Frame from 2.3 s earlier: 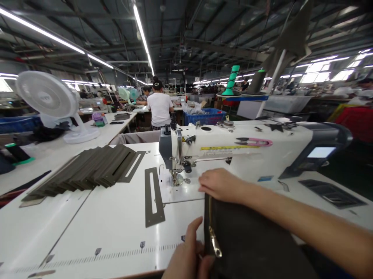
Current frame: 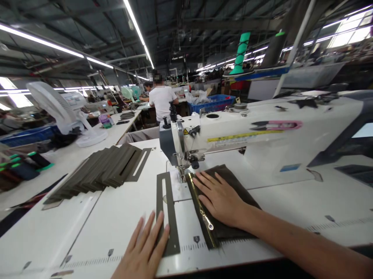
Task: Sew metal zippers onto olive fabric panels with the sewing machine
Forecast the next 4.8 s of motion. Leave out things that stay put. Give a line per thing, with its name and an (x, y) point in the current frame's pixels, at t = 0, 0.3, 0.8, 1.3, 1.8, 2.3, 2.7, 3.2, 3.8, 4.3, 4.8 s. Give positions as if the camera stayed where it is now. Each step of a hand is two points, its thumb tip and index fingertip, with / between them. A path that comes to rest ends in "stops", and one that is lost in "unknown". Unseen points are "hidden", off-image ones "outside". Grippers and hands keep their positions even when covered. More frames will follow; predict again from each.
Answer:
olive fabric panel with metal zipper: (221, 203) (220, 204) (222, 205) (225, 210) (229, 195) (231, 194) (226, 197) (215, 183) (217, 184) (215, 184) (212, 190)
slotted olive zipper facing strip: (167, 211) (170, 225) (179, 212) (198, 223) (191, 221) (187, 221) (194, 217) (192, 205) (194, 207) (193, 205) (188, 193)
left hand: (167, 270)/(171, 228) (159, 255)/(172, 225) (162, 195)/(173, 191) (186, 200)/(193, 194) (186, 200)/(191, 194) (187, 199)/(191, 193) (185, 197)/(191, 194) (183, 186)/(187, 185) (184, 187)/(187, 186) (183, 184)/(187, 182) (177, 189)/(185, 183)
right hand: (201, 196)/(193, 180) (202, 196)/(190, 182) (200, 198)/(191, 183) (202, 206)/(189, 189) (194, 201)/(186, 183) (197, 206)/(191, 182) (199, 205)/(187, 188) (195, 197)/(181, 180) (195, 196)/(183, 181) (191, 189)/(183, 178) (192, 223)/(187, 219)

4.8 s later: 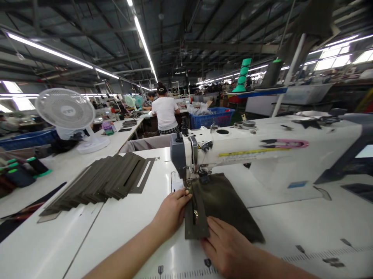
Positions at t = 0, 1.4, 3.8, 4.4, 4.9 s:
olive fabric panel with metal zipper: (223, 206) (217, 188) (220, 188) (217, 187) (216, 181)
slotted olive zipper facing strip: (195, 208) (195, 190) (195, 191) (194, 189) (194, 184)
left hand: (185, 203)/(193, 196) (188, 195)/(192, 195) (194, 215)/(197, 215) (191, 209)/(196, 208) (189, 195)/(192, 197)
right hand: (204, 243)/(198, 238) (198, 210)/(193, 210) unknown

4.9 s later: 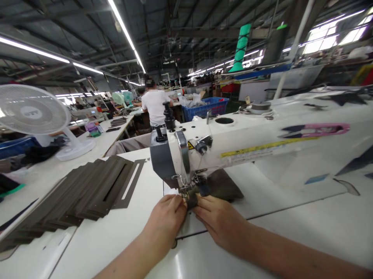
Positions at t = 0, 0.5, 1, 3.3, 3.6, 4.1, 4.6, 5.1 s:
olive fabric panel with metal zipper: (217, 188) (217, 186) (218, 183) (238, 237) (226, 239) (228, 237) (226, 237) (224, 232)
slotted olive zipper facing strip: (190, 194) (188, 195) (188, 193) (212, 198) (219, 195) (221, 193) (223, 196) (220, 191)
left hand: (185, 209)/(188, 211) (182, 211)/(187, 210) (182, 202)/(185, 204) (194, 226)/(197, 223) (182, 209)/(186, 207) (184, 212)/(187, 209) (185, 211)/(186, 210) (187, 207)/(187, 207)
right hand: (198, 213)/(190, 216) (197, 205)/(190, 203) (194, 199)/(188, 201) (214, 176)/(214, 176) (196, 210)/(189, 203) (197, 206)/(190, 203) (199, 208)/(190, 203) (199, 203)/(189, 200)

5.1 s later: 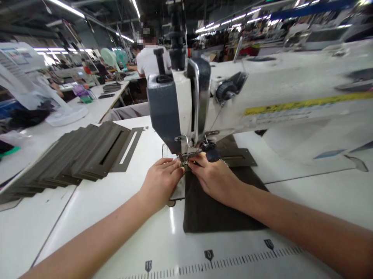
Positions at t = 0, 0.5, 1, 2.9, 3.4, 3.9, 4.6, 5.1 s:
olive fabric panel with metal zipper: (220, 195) (219, 192) (216, 192) (231, 197) (227, 197) (229, 206) (223, 212) (224, 210)
slotted olive zipper facing strip: (221, 159) (220, 156) (218, 156) (193, 200) (193, 207) (195, 212) stops
left hand: (185, 173)/(184, 173) (181, 170)/(182, 172) (179, 169)/(180, 173) (178, 191)/(179, 197) (180, 180)/(181, 183) (183, 194)/(185, 190) (181, 182)/(181, 188) (181, 181)/(182, 186)

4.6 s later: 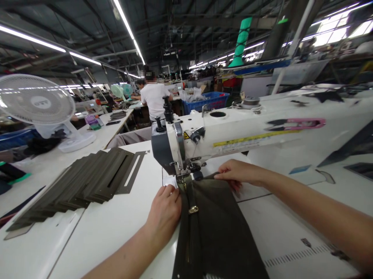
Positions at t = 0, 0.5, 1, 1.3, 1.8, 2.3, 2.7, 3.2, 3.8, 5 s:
olive fabric panel with metal zipper: (217, 229) (219, 227) (223, 222) (220, 223) (222, 224) (221, 214) (217, 204) (220, 208) (219, 201) (211, 186)
slotted olive zipper facing strip: (190, 231) (193, 232) (195, 231) (191, 227) (192, 231) (194, 220) (192, 220) (192, 220) (191, 211) (190, 198)
left hand: (180, 200)/(180, 206) (180, 200)/(181, 205) (177, 197)/(179, 199) (178, 198)/(186, 194) (182, 198)/(187, 193) (179, 195)/(183, 191) (180, 214)/(188, 206) (180, 213)/(190, 207) (182, 204)/(188, 202) (176, 204)/(185, 194)
right hand: (214, 178)/(225, 183) (215, 175)/(217, 176) (201, 182)/(197, 181) (192, 195)/(184, 187) (191, 195)/(185, 184) (191, 188)/(185, 186) (195, 247)/(190, 223) (200, 250)/(189, 232) (202, 236)/(190, 228) (189, 179)/(191, 183)

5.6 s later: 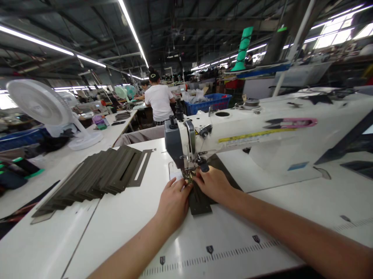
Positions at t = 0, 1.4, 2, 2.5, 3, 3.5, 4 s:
olive fabric panel with metal zipper: (216, 178) (213, 176) (214, 175) (214, 169) (211, 170) (213, 167) (213, 167)
slotted olive zipper facing strip: (196, 191) (191, 180) (192, 182) (191, 174) stops
left hand: (185, 196)/(194, 186) (183, 195)/(191, 190) (188, 192)/(189, 195) (187, 183)/(190, 186) (186, 189)/(190, 189) (186, 183)/(188, 185) (185, 182)/(188, 184)
right hand: (196, 178)/(198, 180) (200, 195)/(190, 189) (198, 193)/(191, 188) (195, 184)/(189, 182) (200, 185)/(191, 181) (197, 181)/(191, 180) (197, 179)/(191, 179)

